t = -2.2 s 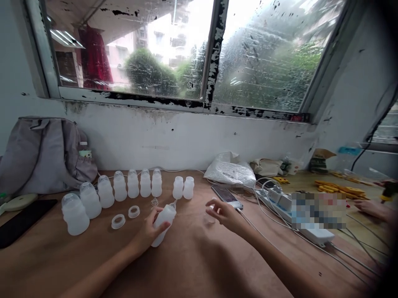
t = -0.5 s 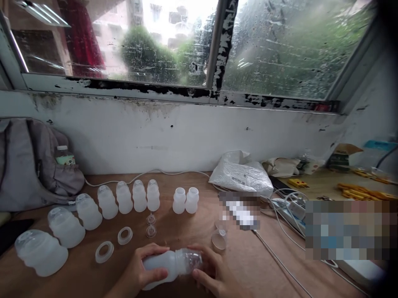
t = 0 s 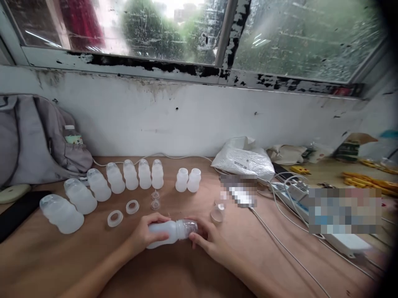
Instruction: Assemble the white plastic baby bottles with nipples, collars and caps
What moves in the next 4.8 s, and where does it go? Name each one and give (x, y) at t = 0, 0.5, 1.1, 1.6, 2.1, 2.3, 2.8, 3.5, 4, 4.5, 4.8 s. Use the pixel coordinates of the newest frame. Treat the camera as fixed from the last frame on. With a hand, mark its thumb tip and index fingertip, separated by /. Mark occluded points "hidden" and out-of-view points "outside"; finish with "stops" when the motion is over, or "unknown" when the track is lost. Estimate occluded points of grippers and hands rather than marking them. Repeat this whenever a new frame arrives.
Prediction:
white baby bottle with nipple: (164, 233) (164, 226) (166, 196) (170, 178) stops
clear dome cap: (191, 228) (185, 216) (178, 179) (172, 167) stops
white collar ring: (132, 207) (132, 207) (132, 207) (132, 207) (134, 206) (134, 206) (145, 211) (146, 219) (147, 218) (155, 212) (162, 205)
clear silicone nipple: (155, 204) (155, 204) (155, 204) (155, 204) (155, 204) (155, 204) (152, 215) (147, 218) (147, 216) (149, 213) (160, 206)
left hand: (171, 236)/(172, 223) (164, 225)/(166, 220) (154, 210)/(154, 199) (155, 211)/(155, 205) (144, 207)/(147, 198) (134, 209)/(133, 201) (145, 217)/(147, 206) (147, 225)/(150, 214) (146, 213)/(147, 214) (146, 201)/(147, 199) (160, 212)/(161, 203)
right hand: (191, 234)/(186, 222) (181, 220)/(177, 213) (176, 181)/(173, 173) (171, 169)/(168, 161) (165, 186)/(163, 185) (159, 207)/(159, 202) (156, 217)/(153, 214) (157, 215)/(152, 213) (158, 216)/(151, 211) (161, 212)/(156, 209) (166, 206)/(166, 206)

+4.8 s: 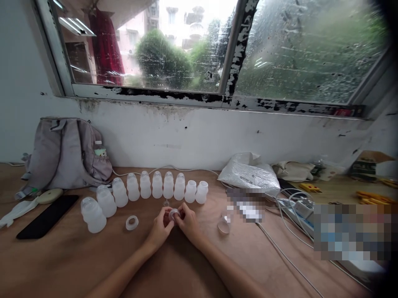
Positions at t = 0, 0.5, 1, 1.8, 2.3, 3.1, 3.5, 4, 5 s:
white baby bottle body: (190, 191) (190, 191) (190, 191) (190, 191) (192, 194) (184, 219) stops
white collar ring: (173, 214) (184, 219) (182, 219) (187, 223) (162, 212) (169, 213) (172, 220) stops
clear silicone nipple: (172, 215) (182, 218) (180, 218) (182, 220) (158, 211) (167, 214) (167, 217) stops
left hand: (173, 220)/(173, 212) (181, 224)/(184, 216) (179, 229)/(184, 218) (183, 222)/(182, 216) (159, 208)/(161, 209) (165, 212)/(167, 210) (169, 215)/(170, 212) (168, 214)/(170, 212) (171, 219)/(171, 210)
right hand: (177, 215)/(177, 215) (187, 215)/(187, 216) (186, 217)/(183, 213) (189, 217)/(185, 213) (195, 202)/(198, 188) (182, 221)/(184, 209) (180, 229)/(181, 210) stops

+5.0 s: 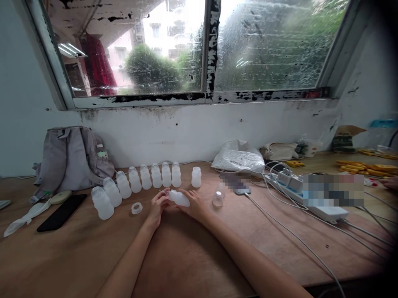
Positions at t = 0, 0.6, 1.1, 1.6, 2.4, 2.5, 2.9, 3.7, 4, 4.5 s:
white collar ring: (172, 195) (172, 197) (172, 196) (171, 197) (173, 197) (173, 190) (168, 186) (186, 197) stops
clear silicone nipple: (168, 194) (168, 195) (168, 194) (167, 195) (169, 193) (171, 185) (166, 181) (191, 193) stops
clear dome cap: (217, 201) (217, 201) (217, 201) (217, 201) (217, 201) (217, 201) (212, 199) (203, 195) (195, 189) (191, 194)
left hand: (169, 195)/(169, 190) (169, 196)/(165, 188) (168, 195)/(164, 190) (168, 194)/(164, 191) (171, 194)/(171, 190) (173, 195)/(173, 189) (172, 194)/(176, 191) (181, 208)/(178, 195) stops
right hand: (178, 206)/(178, 191) (179, 208)/(178, 193) (178, 208)/(178, 193) (178, 208)/(178, 194) (176, 206)/(176, 198) (178, 199)/(176, 194) (201, 184)/(199, 182) (200, 191)/(201, 192) (199, 189)/(196, 185) (196, 193)/(196, 186)

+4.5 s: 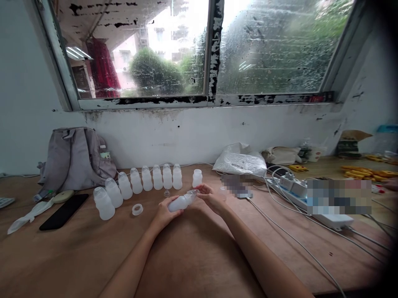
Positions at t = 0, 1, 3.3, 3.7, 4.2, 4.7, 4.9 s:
white baby bottle body: (178, 204) (182, 213) hidden hidden hidden (183, 208) (182, 203)
white collar ring: (187, 199) (193, 211) hidden hidden hidden (170, 205) (171, 202)
clear silicone nipple: (192, 196) (198, 210) hidden hidden hidden (164, 200) (165, 198)
clear dome cap: (192, 196) (198, 210) hidden hidden hidden (163, 199) (166, 200)
left hand: (182, 211)/(180, 197) (186, 220)/(187, 204) unknown
right hand: (197, 195)/(197, 189) (192, 198)/(189, 205) unknown

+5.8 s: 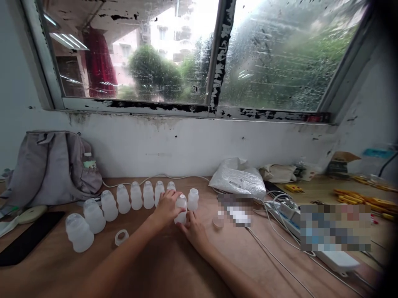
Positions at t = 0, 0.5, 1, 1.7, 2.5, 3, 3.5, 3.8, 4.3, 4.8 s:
white baby bottle body: (181, 212) (181, 200) (182, 198) stops
white collar ring: (182, 203) (182, 192) stops
white collar ring: (121, 238) (121, 238) (121, 238) (126, 235) (157, 209) (168, 223) (166, 224) (174, 227) (183, 223) (183, 226)
clear silicone nipple: (159, 214) (159, 214) (159, 214) (159, 214) (158, 211) (167, 222) (166, 224) (171, 227) (181, 223) (181, 226)
clear dome cap: (182, 199) (182, 188) stops
left hand: (184, 208)/(183, 196) (182, 192)/(185, 186) (183, 192)/(188, 178) (134, 230)/(132, 217) (162, 213)/(158, 205) (171, 226)/(169, 216) (168, 221)/(168, 217) (172, 219)/(174, 223) (178, 226)/(181, 222) (175, 238)/(181, 226)
right hand: (182, 223)/(184, 217) (190, 221)/(187, 213) (193, 218)/(192, 210) (192, 219)/(189, 217) (185, 227)/(183, 230) (184, 227)/(181, 229) (184, 228)/(180, 228) (181, 229)/(178, 220) (185, 223)/(186, 223) (185, 225)/(183, 220)

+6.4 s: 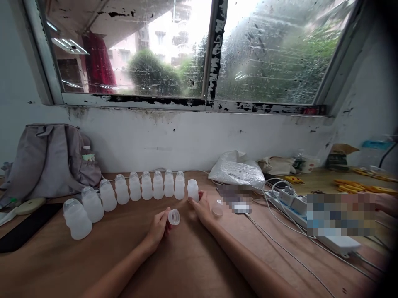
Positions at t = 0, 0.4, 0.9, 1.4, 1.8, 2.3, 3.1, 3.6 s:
white baby bottle body: (193, 191) (187, 196) (184, 206) (185, 209) (183, 208) (180, 213) (174, 215) (166, 221)
white collar ring: (174, 217) (170, 207) (170, 208) (171, 210) (171, 207) (168, 213) (160, 214) (152, 216)
clear silicone nipple: (172, 219) (165, 209) (164, 209) (164, 210) (165, 207) (163, 214) (154, 213) (146, 215)
left hand: (170, 208)/(172, 223) (167, 206)/(168, 211) unknown
right hand: (191, 197)/(197, 193) (191, 199)/(191, 194) (187, 214)/(187, 201) (188, 204)/(187, 209) (188, 198)/(190, 208) (186, 202)/(185, 211) (184, 207)/(180, 211) (168, 225)/(168, 213)

